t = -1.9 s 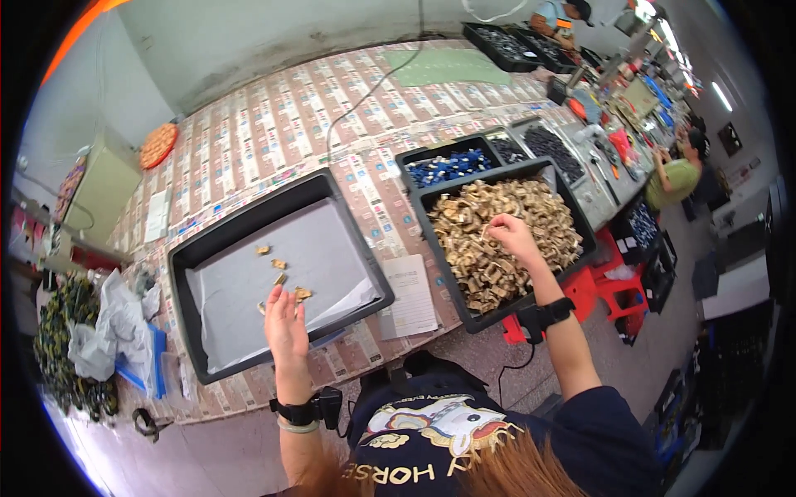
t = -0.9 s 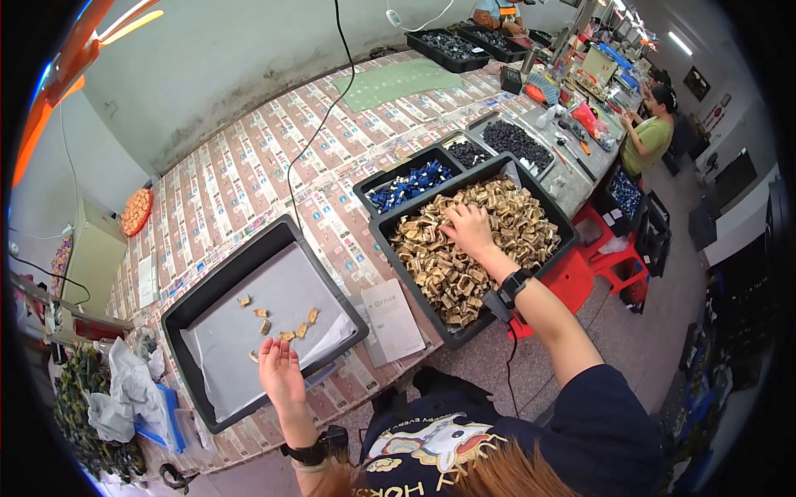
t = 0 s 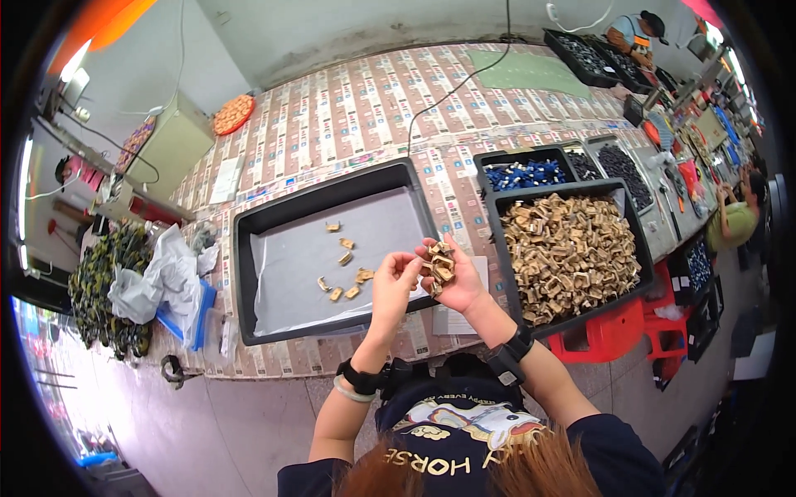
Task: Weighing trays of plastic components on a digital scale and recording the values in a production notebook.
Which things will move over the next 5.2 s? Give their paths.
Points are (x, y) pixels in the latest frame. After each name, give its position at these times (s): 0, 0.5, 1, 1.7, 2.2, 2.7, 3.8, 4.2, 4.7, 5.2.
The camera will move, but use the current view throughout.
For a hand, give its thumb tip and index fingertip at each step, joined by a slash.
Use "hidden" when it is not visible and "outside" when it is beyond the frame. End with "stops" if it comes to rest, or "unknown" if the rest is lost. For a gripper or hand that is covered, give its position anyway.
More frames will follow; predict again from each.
large handful of tan plastic parts: (439, 266) (391, 275) (388, 273) (390, 282) (391, 288) (388, 283) hidden hidden hidden hidden
small handful of tan plastic parts: hidden hidden hidden hidden hidden hidden hidden (592, 250) (595, 257) (393, 267)
left hand: (416, 259)/(414, 257) (383, 269)/(375, 250) (361, 254)/(362, 248) (366, 270)/(365, 250) (383, 281)/(393, 263) (374, 280)/(381, 269) (355, 284)/(349, 266) (377, 284)/(377, 270) (391, 288)/(393, 278) (364, 378)/(361, 368)
right hand: (450, 236)/(432, 242) (395, 243)/(384, 258) (393, 243)/(369, 250) (388, 248)/(367, 261) (398, 235)/(367, 260) (392, 234)/(359, 268) (555, 255)/(555, 224) (589, 246)/(590, 246) (609, 242)/(586, 240) (403, 238)/(393, 252)

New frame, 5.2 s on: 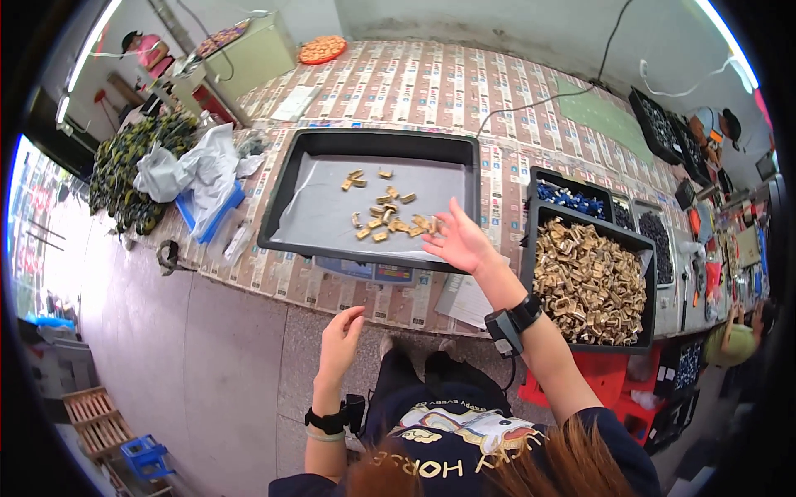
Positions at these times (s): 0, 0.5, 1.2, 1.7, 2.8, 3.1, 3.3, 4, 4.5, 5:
left hand: (360, 320)/(361, 310) (299, 358)/(298, 350) (284, 380)/(283, 373) (283, 372)/(282, 364) (284, 371)/(283, 363) (289, 364)/(288, 355) (300, 333)/(301, 325) (331, 259)/(339, 255) (329, 255)/(341, 250) (311, 324)/(318, 321)
right hand: (450, 202)/(433, 215) (410, 288)/(404, 259) (423, 273)/(415, 246) (420, 281)/(407, 257) (410, 288)/(397, 266) (407, 290)/(398, 266) (409, 293)/(406, 267) (445, 270)/(437, 267) (440, 256)/(432, 257) (451, 313)/(446, 308)

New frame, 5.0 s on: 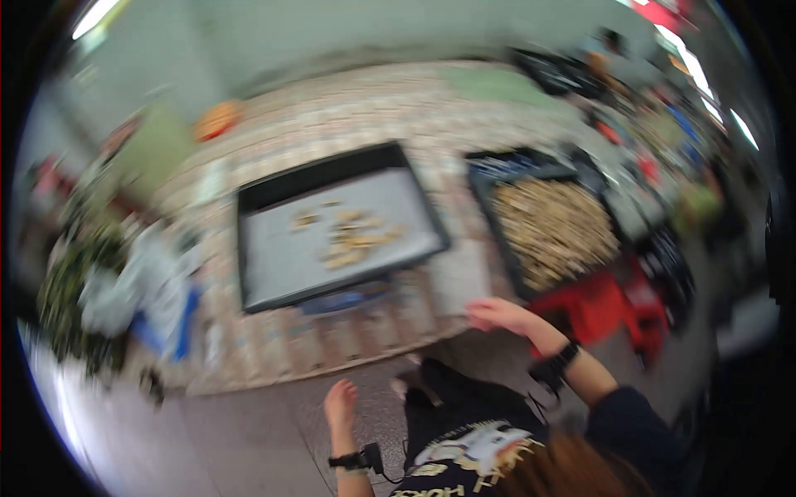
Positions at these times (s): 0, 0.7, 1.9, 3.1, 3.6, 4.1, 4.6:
small handful of tan plastic parts: hidden hidden (578, 235) (444, 225) hidden hidden hidden
left hand: (340, 386)/(344, 380) (360, 375)/(361, 368) (382, 355)/(381, 347) (340, 363)/(342, 356) (349, 351)/(354, 344) (518, 339)/(522, 339) (566, 306)/(570, 307)
right hand: (476, 312)/(467, 311) (557, 252)/(564, 230) (586, 223)/(579, 220) (452, 217)/(436, 205) (393, 218)/(387, 211) (581, 197)/(580, 191) (553, 190)/(548, 182)

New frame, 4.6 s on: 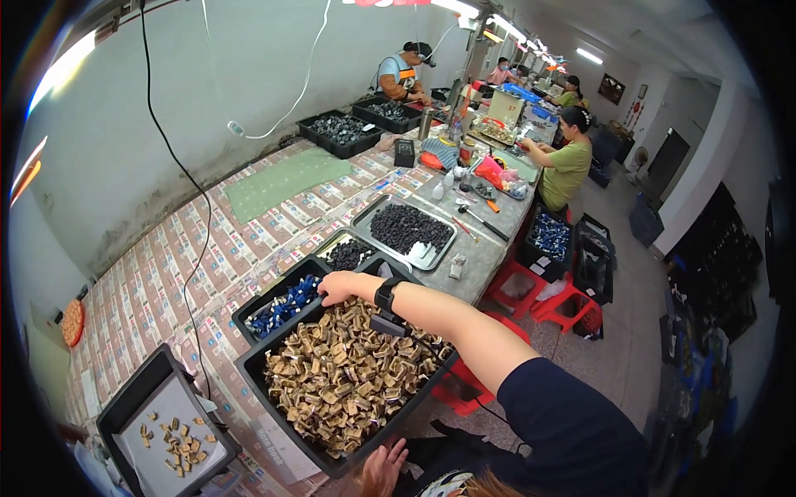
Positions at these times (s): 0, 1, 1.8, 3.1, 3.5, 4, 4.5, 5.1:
black plastic tray with white liner: (352, 369) (316, 380) (134, 404) (94, 376) (96, 376) (86, 376) (81, 378) (75, 390)
left hand: (383, 448)/(395, 440) (253, 443)/(271, 439) (62, 404)/(70, 400) unknown
right hand: (327, 305)/(323, 292) (327, 265)/(329, 267) (162, 351)/(160, 341) (164, 367)/(157, 354) (171, 376)/(167, 359) (162, 374)/(163, 360) stops

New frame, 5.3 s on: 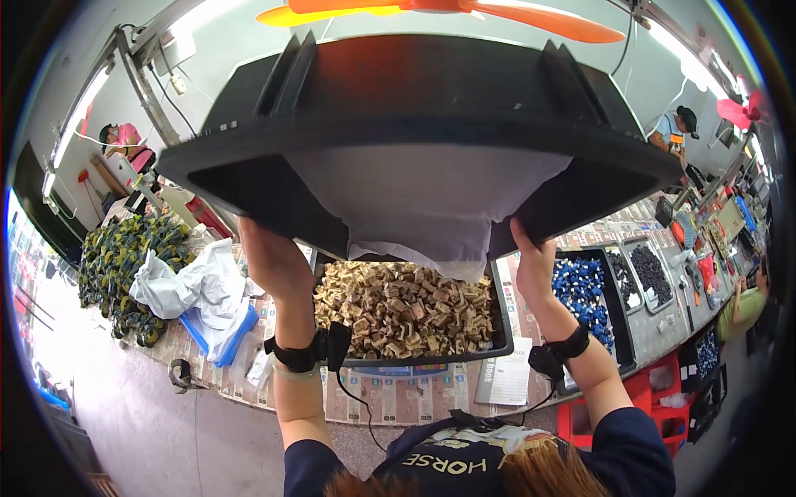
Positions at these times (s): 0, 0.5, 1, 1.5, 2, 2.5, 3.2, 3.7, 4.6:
black plastic tray with white liner: (420, 162) (547, 179) (662, 274) (600, 295) stops
production notebook: (504, 374) (504, 374) (504, 374) (504, 374) (499, 369) (465, 388) (496, 388) (482, 400) (474, 409)
clear ballpoint pen: hidden hidden hidden hidden hidden (505, 367) (565, 426) (515, 424) (517, 400)
left hand: (239, 228)/(244, 189) (367, 175)/(366, 125) (418, 292)/(418, 270) (485, 402)/(481, 395) (517, 388)/(507, 375) (458, 415)/(456, 409) (502, 403)/(499, 408) (447, 432)/(449, 431) (450, 445)/(450, 442)
right hand: (516, 221)/(516, 215) (604, 270)/(608, 264) (664, 342)/(666, 334) (611, 333)/(609, 333) (614, 351)/(603, 356) (511, 384)/(522, 375) (545, 415)/(545, 410) (514, 417)/(530, 407) (495, 394)/(499, 400)

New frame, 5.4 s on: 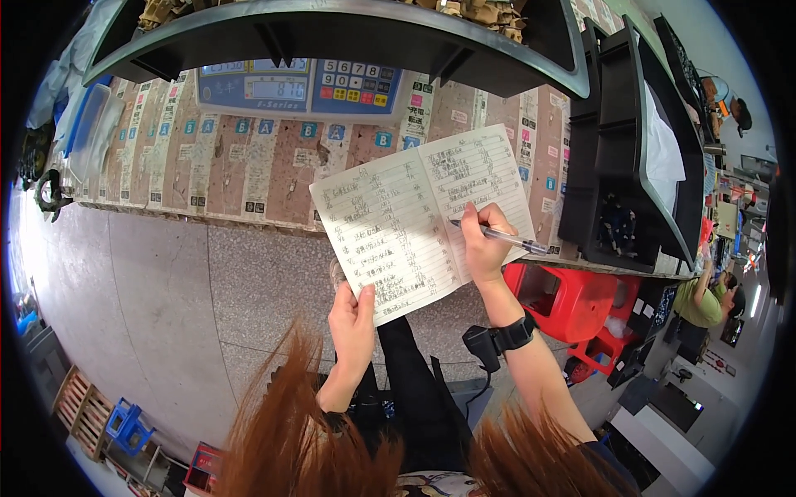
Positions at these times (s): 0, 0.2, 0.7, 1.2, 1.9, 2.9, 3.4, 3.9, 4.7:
clear ballpoint pen: (500, 236) (499, 235) (525, 228) (527, 228) (546, 216) (545, 216) (559, 214) (559, 210) (549, 213)
right hand: (467, 205)/(475, 226) (469, 206)/(477, 226) (495, 197)/(498, 220) (502, 194)/(502, 216) (520, 187)/(522, 207) (519, 187)/(520, 208) (537, 187)/(538, 207) (536, 185)/(538, 205) (525, 185)/(526, 203)

